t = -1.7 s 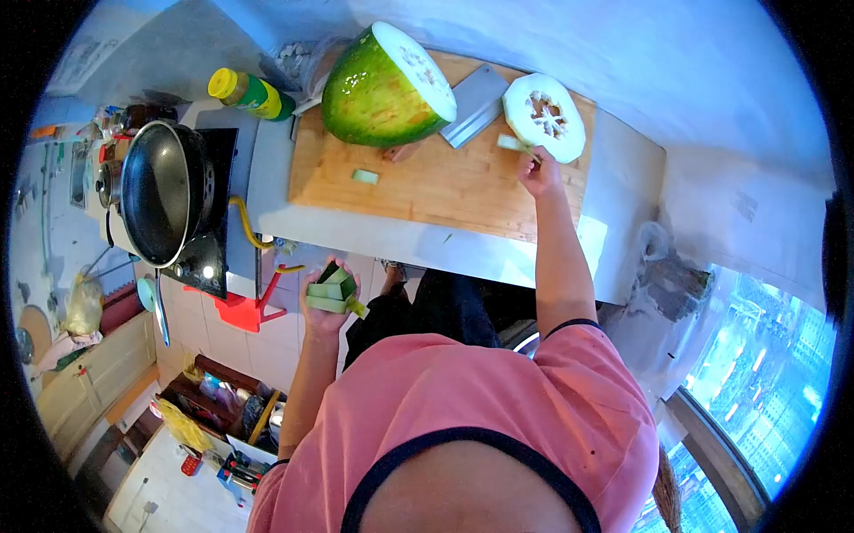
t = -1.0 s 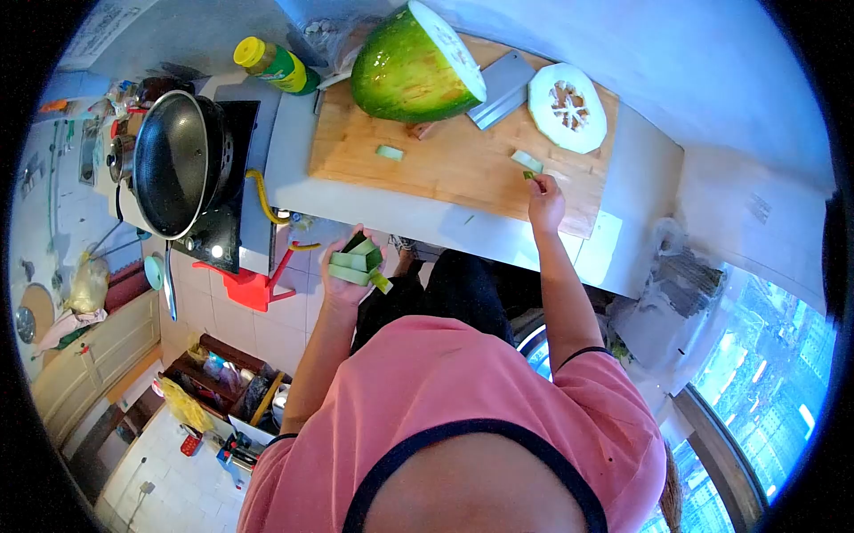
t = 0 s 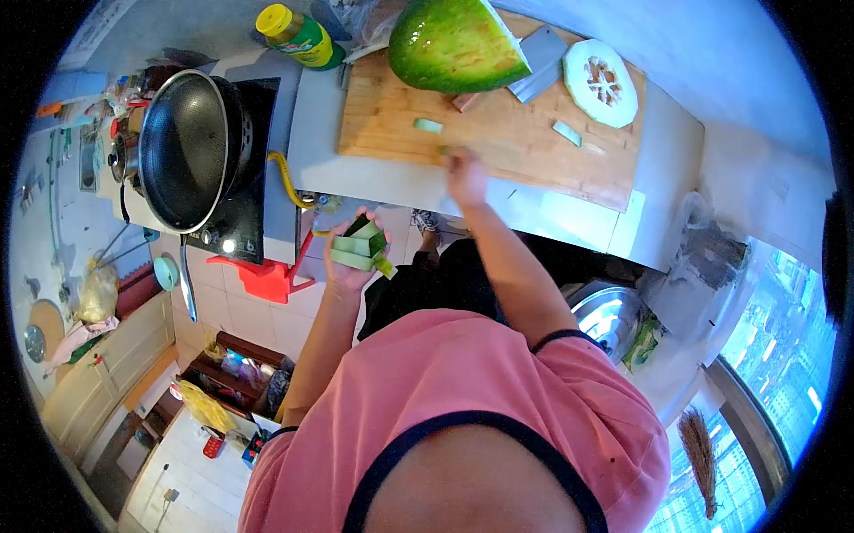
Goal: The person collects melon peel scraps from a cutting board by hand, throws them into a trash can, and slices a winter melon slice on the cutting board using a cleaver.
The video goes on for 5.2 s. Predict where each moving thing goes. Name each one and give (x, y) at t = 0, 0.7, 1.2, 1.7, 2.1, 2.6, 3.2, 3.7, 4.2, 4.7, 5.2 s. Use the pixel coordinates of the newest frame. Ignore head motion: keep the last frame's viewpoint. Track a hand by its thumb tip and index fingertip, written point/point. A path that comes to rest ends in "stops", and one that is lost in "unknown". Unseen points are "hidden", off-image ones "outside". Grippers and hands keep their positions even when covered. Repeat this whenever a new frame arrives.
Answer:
bunch of green melon peels: (359, 247) (343, 254) (321, 276) (327, 270) (319, 281) (414, 211) (424, 219) (443, 210) (396, 218) (293, 220) (292, 214)
green melon peel strip: (447, 152) (437, 155) (462, 161) (411, 140) (320, 188) (413, 217) hidden hidden hidden hidden hidden
pale melon peel strip: (567, 132) (567, 132) (567, 132) (567, 132) (567, 132) (567, 132) (550, 139) (586, 144) (512, 127) (499, 103) (498, 114)
left hand: (342, 226)/(361, 210) (329, 235)/(342, 219) (305, 260)/(317, 244) (310, 254)/(322, 238) (303, 268)/(313, 250) (407, 180)/(433, 171) (407, 193)/(426, 178) (428, 181)/(446, 165) (377, 188)/(396, 172) (284, 196)/(302, 183) (280, 190)/(296, 176)
right hand: (460, 159)/(463, 157) (441, 163)/(444, 163) (460, 158)/(461, 164) (412, 148)/(416, 147) (324, 189)/(329, 188) (446, 207)/(453, 205) (562, 140)/(567, 134) (591, 151)/(593, 145) (518, 135)/(517, 131) (490, 118)/(491, 113) (497, 125)/(498, 120)

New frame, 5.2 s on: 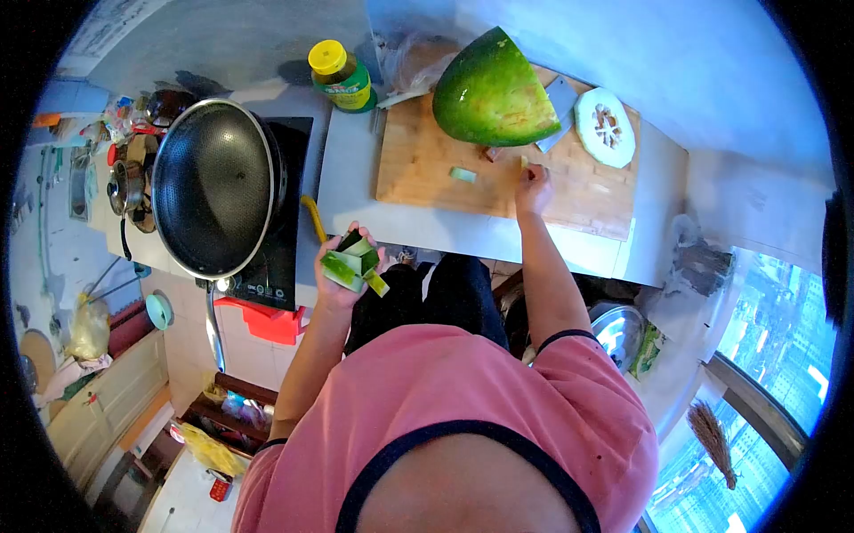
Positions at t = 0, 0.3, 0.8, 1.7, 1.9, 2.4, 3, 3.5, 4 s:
bunch of green melon peels: (351, 264) (350, 266) (336, 276) (329, 276) (342, 270) (370, 245) (377, 242) (368, 250) (379, 241)
pale melon peel strip: (524, 164) (475, 176) (475, 155) (476, 159) (469, 177) (451, 164) (417, 160) (402, 155) (431, 182)
short pale green melon peel piece: (463, 175) (458, 174) (438, 186) (438, 186) (444, 190) (415, 196) stops
left hand: (336, 240)/(354, 225) (336, 245)/(354, 229) (321, 254)/(335, 238) (315, 255)/(329, 240) (326, 245)/(342, 232) (360, 221)/(378, 214) (369, 218)/(389, 211) (359, 228)/(379, 220) (370, 219)/(390, 214)
right hand: (524, 173)/(524, 169) (484, 180)/(483, 177) (464, 163)/(465, 154) (473, 167)/(475, 163) (470, 176)/(473, 173) (454, 172)/(455, 168) (423, 168)/(420, 162) (400, 155)/(397, 151) (440, 186)/(439, 174)

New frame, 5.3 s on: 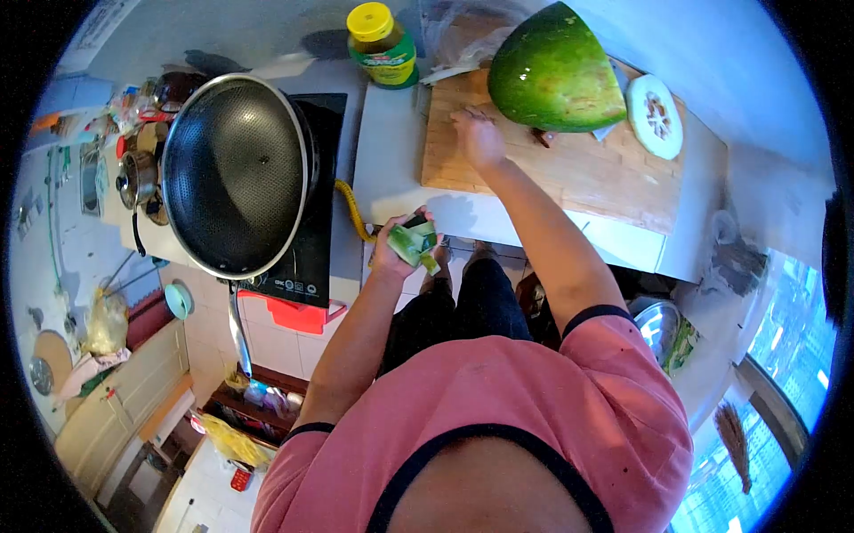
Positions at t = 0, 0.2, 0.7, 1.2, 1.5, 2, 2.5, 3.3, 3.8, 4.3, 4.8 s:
bunch of green melon peels: (412, 241) (415, 239) (411, 251) (398, 261) (394, 260) (397, 255) (411, 233) (383, 264) (376, 274) stops
pale melon peel strip: (456, 121) (427, 179) hidden hidden hidden hidden (440, 188) (461, 186) (460, 181) (433, 181) (457, 184)
left hand: (404, 216)/(424, 209) (405, 214)/(425, 205) (399, 225)/(421, 214) (385, 236)/(405, 223) (381, 238)/(400, 224) (384, 232)/(405, 220) (401, 209)/(423, 201) (371, 238)/(391, 225) (360, 250)/(380, 233) stops
right hand: (460, 137)/(452, 123) (444, 171)/(430, 160) (435, 160)/(435, 153) (431, 176)/(431, 171) (428, 184)/(427, 181) (436, 170)/(438, 164) (451, 186)/(452, 182) (461, 192)/(462, 190) (457, 184)/(461, 180) (445, 180)/(449, 179) (457, 185)/(460, 183)

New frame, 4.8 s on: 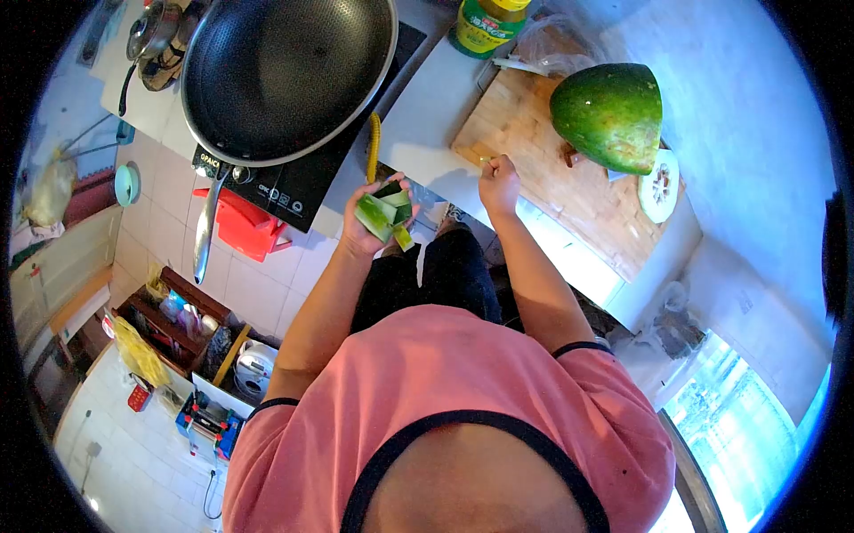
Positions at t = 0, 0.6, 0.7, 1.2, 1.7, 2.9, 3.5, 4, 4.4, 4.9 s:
bunch of green melon peels: (383, 213) (387, 213) (384, 211) (428, 195) (444, 197) (413, 195) (424, 222) (419, 243) (421, 250) (419, 252)
pale melon peel strip: (484, 163) (437, 165) (428, 165) (444, 182) (465, 203) (516, 214) (513, 195) (510, 183) (500, 166) (487, 146)
left hand: (376, 185)/(400, 175) (380, 187)/(403, 178) (379, 184)/(403, 178) (425, 170)/(454, 169) (435, 163)/(471, 164) (396, 167)/(430, 159) (402, 194)/(434, 180) (395, 223)/(418, 202) (396, 232)/(417, 211) (395, 236)/(417, 215)
right hand: (483, 163)/(488, 162) (442, 158)/(444, 157) (432, 165)/(436, 164) (425, 212)/(430, 204) (472, 200)/(464, 195) (516, 192)/(510, 185) (517, 190)/(509, 179) (520, 183)/(510, 177) (512, 182)/(506, 178) (485, 148)/(481, 143)

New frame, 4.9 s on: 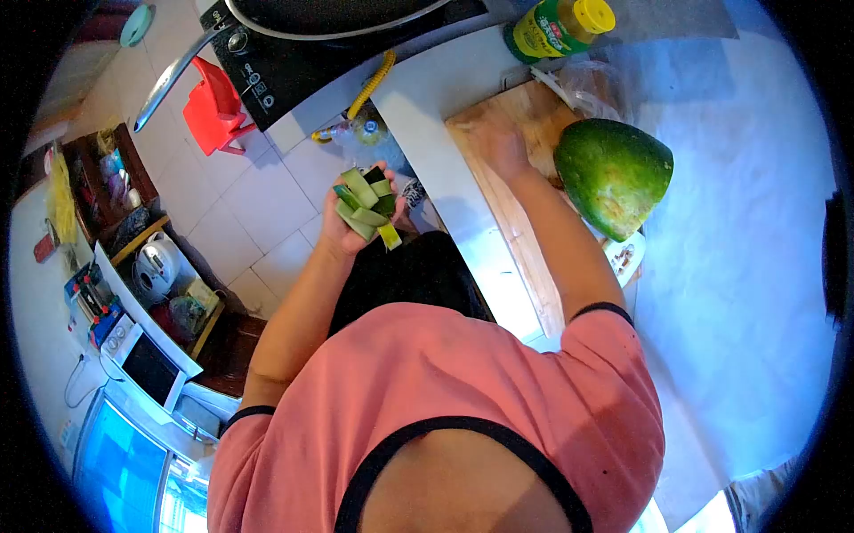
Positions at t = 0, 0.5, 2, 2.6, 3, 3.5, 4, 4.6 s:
bunch of green melon peels: (364, 203) (354, 187) (345, 187) (352, 183) (352, 181) (350, 179) (355, 174) (356, 156)
pale melon peel strip: (482, 139) (480, 116) (473, 112) (487, 109) (476, 120) (479, 118) (475, 115) (462, 123)
left hand: (348, 175)/(381, 165) (342, 156)/(374, 149) (333, 155)/(368, 149) (340, 150)/(375, 143) (342, 149)/(376, 144) (339, 149)/(374, 144) (347, 140)/(381, 139) (354, 118)/(391, 125)
right hand: (480, 140)/(478, 133) (494, 123)/(495, 113) (491, 114)/(494, 106) (490, 111)/(491, 103) (484, 117)/(492, 112) (487, 118)/(491, 108) (479, 119)/(482, 110) (476, 120)/(478, 116)

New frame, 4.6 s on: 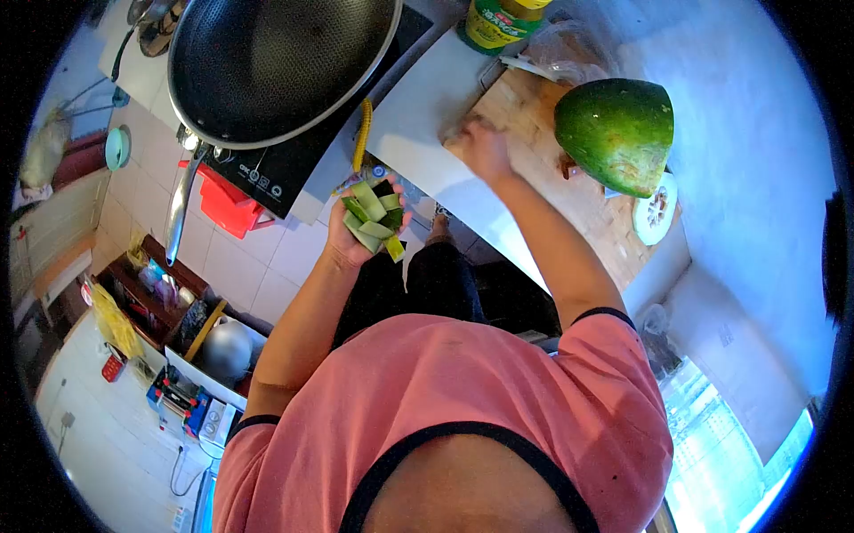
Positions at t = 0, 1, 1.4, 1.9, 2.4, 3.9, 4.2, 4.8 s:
bunch of green melon peels: (372, 217) (365, 207) (376, 206) (384, 207) (404, 204) (388, 201) stops
pale melon peel strip: (456, 140) (469, 150) (526, 198) (564, 229) (567, 232) (515, 135) (536, 162) (472, 145)
left hand: (356, 185)/(391, 178) (356, 173)/(390, 173) (370, 172)/(403, 174) (378, 173)/(411, 176) (401, 170)/(433, 175) (379, 167)/(412, 170) (377, 171)/(408, 172) (376, 173)/(407, 175)
right hand: (468, 132)/(468, 127) (483, 154)/(486, 153) (526, 194)/(529, 196) (566, 222)/(567, 225) (567, 223)/(567, 225) (518, 138)/(520, 137) (539, 157)/(544, 156) (483, 140)/(487, 141)

